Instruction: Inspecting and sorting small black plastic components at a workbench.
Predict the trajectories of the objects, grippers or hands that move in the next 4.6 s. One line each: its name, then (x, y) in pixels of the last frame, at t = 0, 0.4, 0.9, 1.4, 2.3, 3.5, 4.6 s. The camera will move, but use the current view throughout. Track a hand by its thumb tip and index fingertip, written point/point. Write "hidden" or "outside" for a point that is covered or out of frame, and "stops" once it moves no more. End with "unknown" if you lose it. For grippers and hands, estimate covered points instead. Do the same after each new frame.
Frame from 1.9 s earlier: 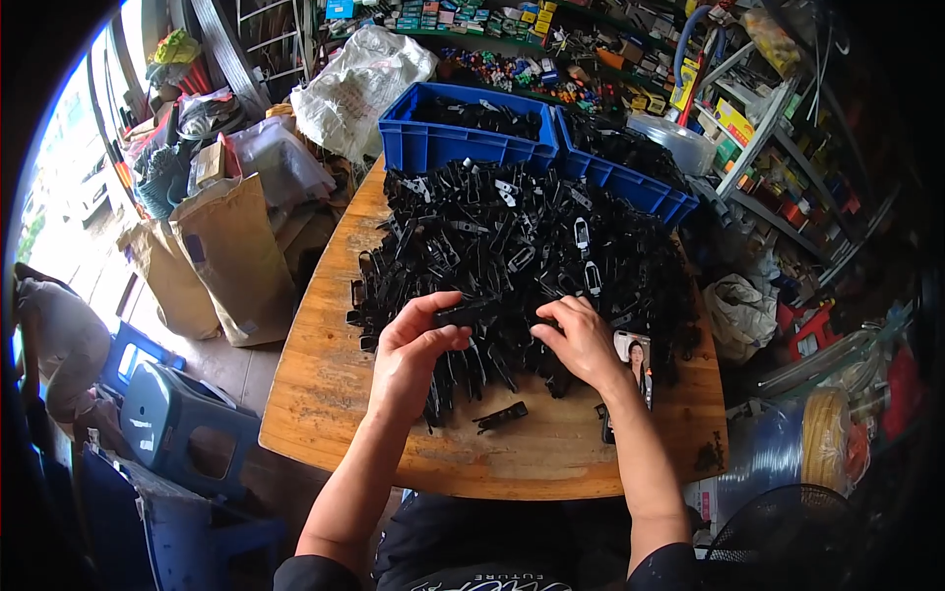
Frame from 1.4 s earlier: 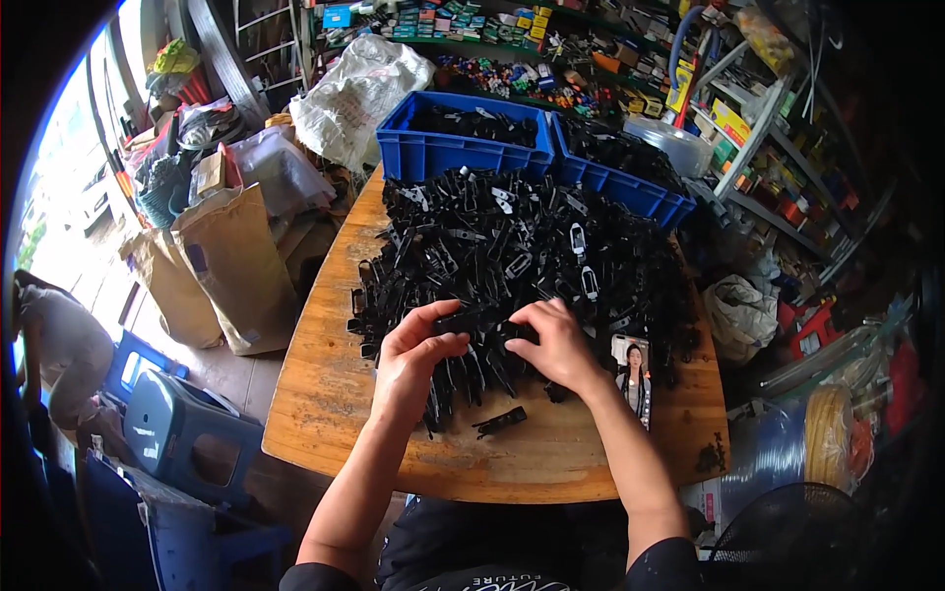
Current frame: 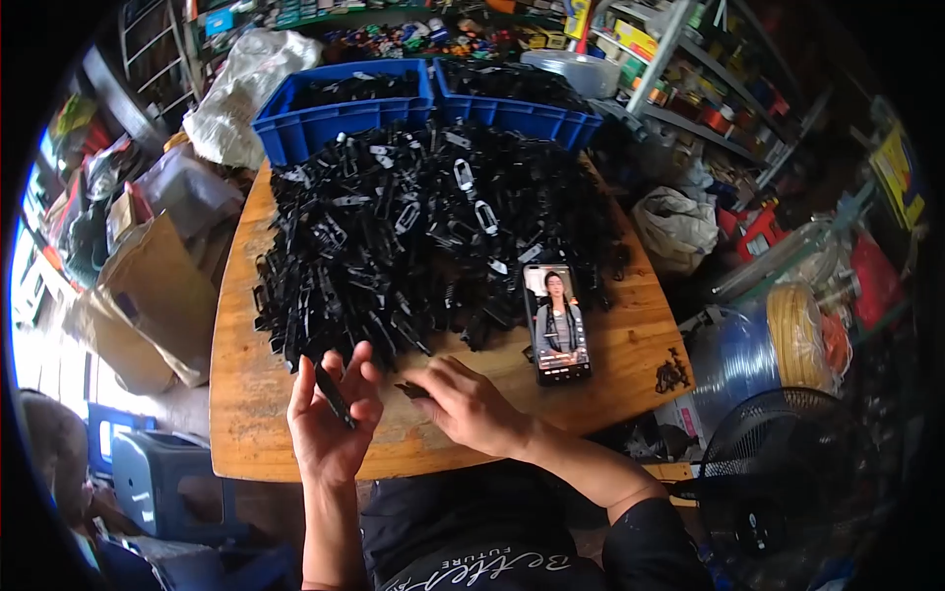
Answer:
black plastic clip assembly: (334, 396) (383, 403) (401, 374) (395, 374) (424, 349) (438, 389) (370, 381)
left hand: (301, 360)/(326, 350) (378, 389)/(378, 382) (405, 386)/(401, 362) (416, 376)/(416, 357) (439, 364)/(432, 335) (456, 397)/(445, 365) (376, 396)/(366, 358)
right hand: (427, 401)/(409, 380) (536, 320)/(534, 305) (613, 271)/(614, 270) (619, 267)/(631, 268) (441, 357)/(456, 343) (476, 374)/(481, 363) (454, 389)/(452, 378)

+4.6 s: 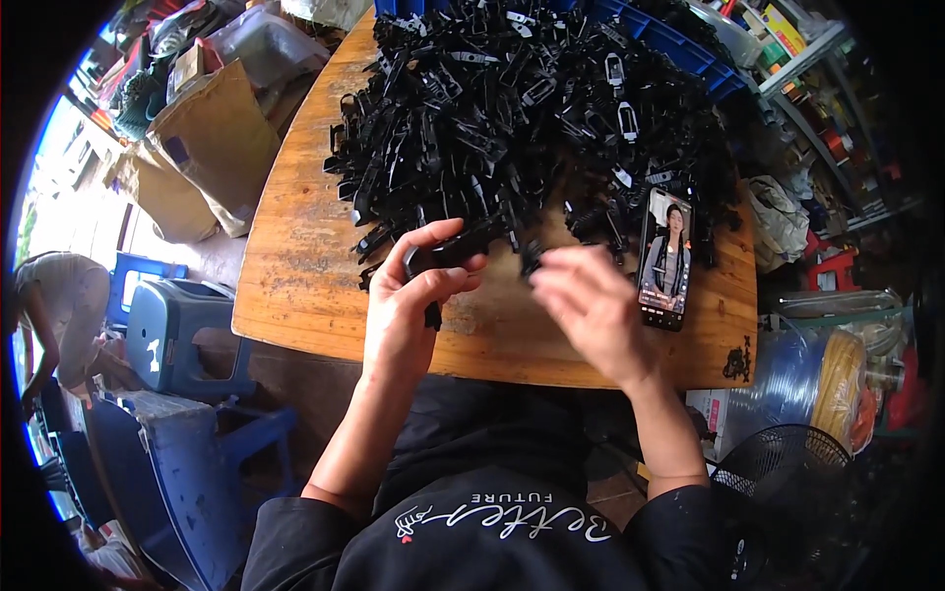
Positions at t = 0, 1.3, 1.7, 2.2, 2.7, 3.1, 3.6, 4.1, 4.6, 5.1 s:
black plastic clip assembly: (450, 253) (482, 292) (460, 287) (467, 296) (401, 303) (454, 328) (438, 288) (473, 301) (479, 360) (512, 268)
black plastic slotted frame: hidden hidden hidden hidden (537, 249) (537, 249) (555, 253) (560, 283) (528, 252) (583, 287)
left hand: (453, 272)/(452, 224) (516, 302)/(501, 263) (487, 293)/(475, 260) (498, 301)/(485, 268) (397, 266)/(398, 253) (448, 308)/(457, 302) (452, 268)/(447, 257) (477, 302)/(476, 263) (510, 347)/(519, 327) (493, 285)/(512, 245)
right hand: (543, 289)/(547, 276) (534, 317)/(520, 278) (513, 355)/(528, 279) (523, 345)/(537, 279) (492, 322)/(520, 280) (494, 337)/(510, 308) (562, 279)/(568, 276) (574, 300)/(574, 295) (539, 265)/(542, 268) (603, 296)/(601, 289)

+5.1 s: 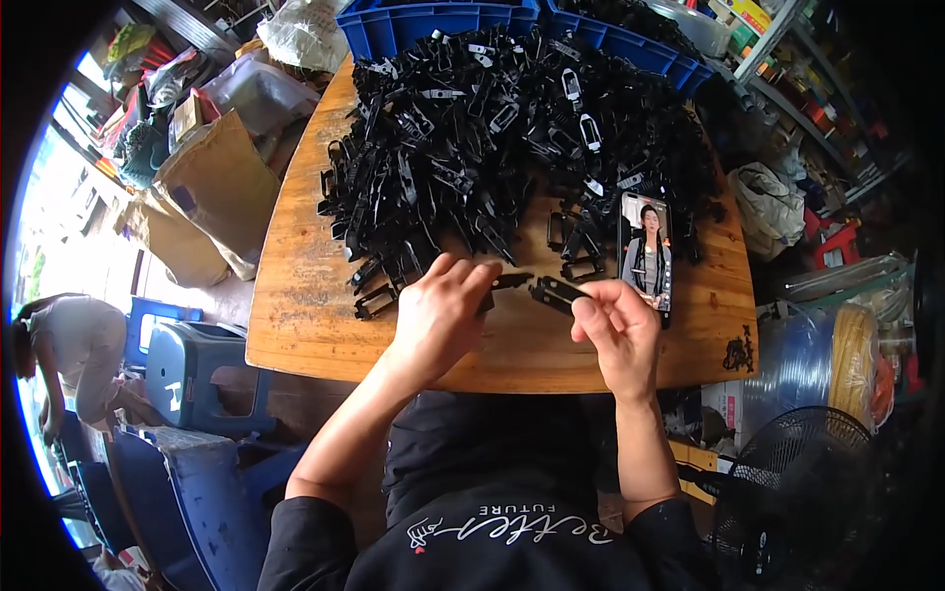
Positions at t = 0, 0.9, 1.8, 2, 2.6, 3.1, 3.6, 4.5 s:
black plastic clip assembly: (496, 287) (432, 313) (443, 299) (441, 303) (474, 299) (467, 302) (471, 304) (486, 311)
black plastic slotted frame: (558, 295) (522, 306) (522, 306) (522, 306) (522, 306) hidden hidden (522, 320)
left hand: (480, 304)/(493, 266) (437, 319)/(443, 295) (446, 299)/(448, 280) (448, 303)/(450, 284) (468, 312)/(472, 280) (472, 318)/(467, 284) (486, 313)/(480, 283) (488, 332)/(489, 290)
right hand: (578, 302)/(577, 296) (521, 434)/(511, 412) (704, 254)/(709, 254) (691, 262)/(699, 260) (705, 248)/(713, 248) (519, 302)/(523, 280) (514, 302)/(521, 271) (525, 337)/(533, 317)

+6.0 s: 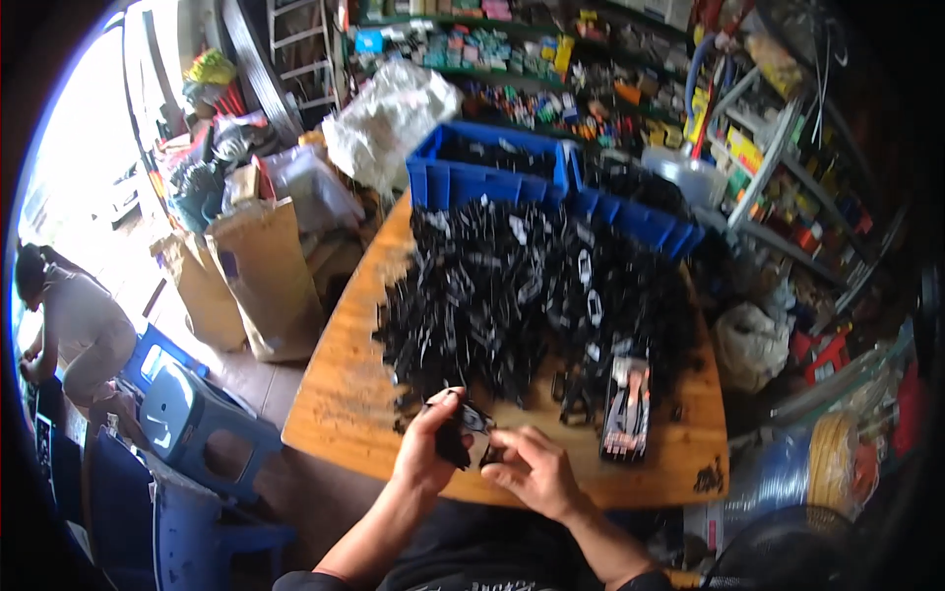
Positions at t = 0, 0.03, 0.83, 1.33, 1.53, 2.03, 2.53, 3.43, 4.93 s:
black plastic lever piece: (492, 455) (495, 452) (505, 447) (513, 442) (513, 442) (513, 442) (513, 442) (513, 442) hidden
left hand: (455, 390)/(464, 382) (448, 376)/(458, 369) (444, 328)/(546, 315) (487, 470)/(546, 446) (492, 454)/(542, 444) (508, 454)/(544, 460) (513, 470)/(543, 465) (490, 455)/(498, 422) (505, 478)/(516, 437)
right hand: (493, 455)/(503, 436) (494, 457)/(505, 430) (573, 426)/(575, 409) (492, 500)/(483, 478) (483, 505)/(480, 478) (496, 509)/(488, 478) (494, 522)/(488, 489) (613, 405)/(610, 392) (660, 394)/(655, 392)

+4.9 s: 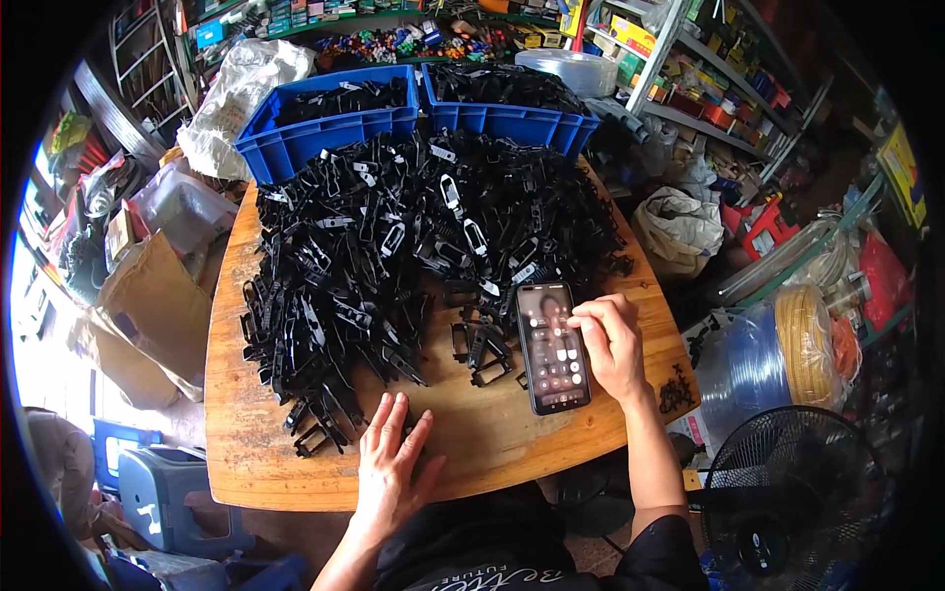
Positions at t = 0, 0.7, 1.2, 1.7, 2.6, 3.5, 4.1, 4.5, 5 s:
right hand: (584, 319)/(578, 317) (558, 362)/(551, 343) (591, 344)/(584, 342) (583, 346)/(575, 341) (575, 348)/(570, 351) (590, 359)/(579, 357) (575, 361)/(565, 356) (592, 361)/(580, 356) (603, 367)/(591, 366)

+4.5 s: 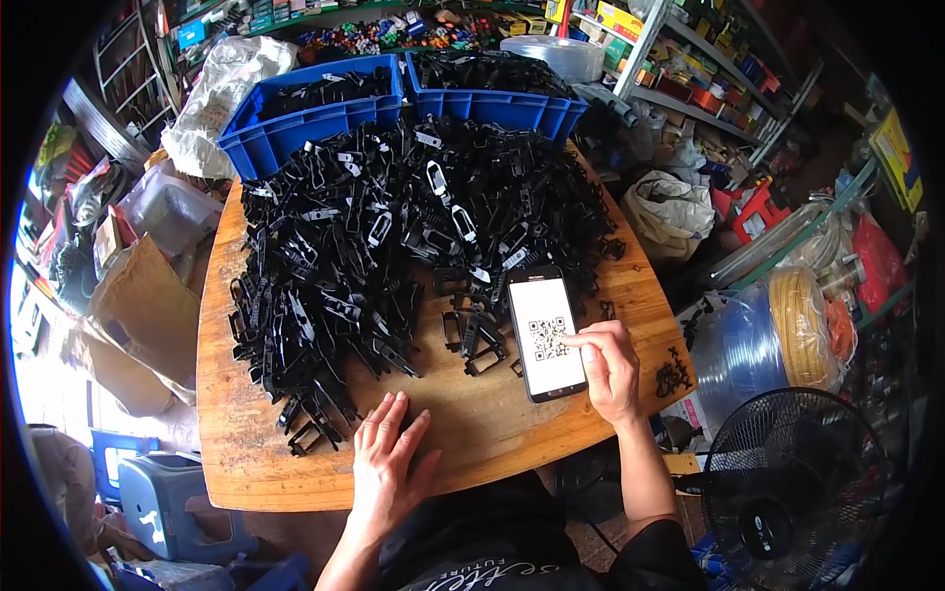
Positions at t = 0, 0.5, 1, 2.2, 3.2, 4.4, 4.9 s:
black plastic lever piece: hidden (407, 412) (407, 412) (407, 412) (377, 409) (397, 396) (396, 396)
right hand: (588, 346)/(576, 341) (599, 352)/(587, 351) (588, 366)/(575, 363) (603, 331)/(606, 324) (599, 350)/(599, 334) unknown

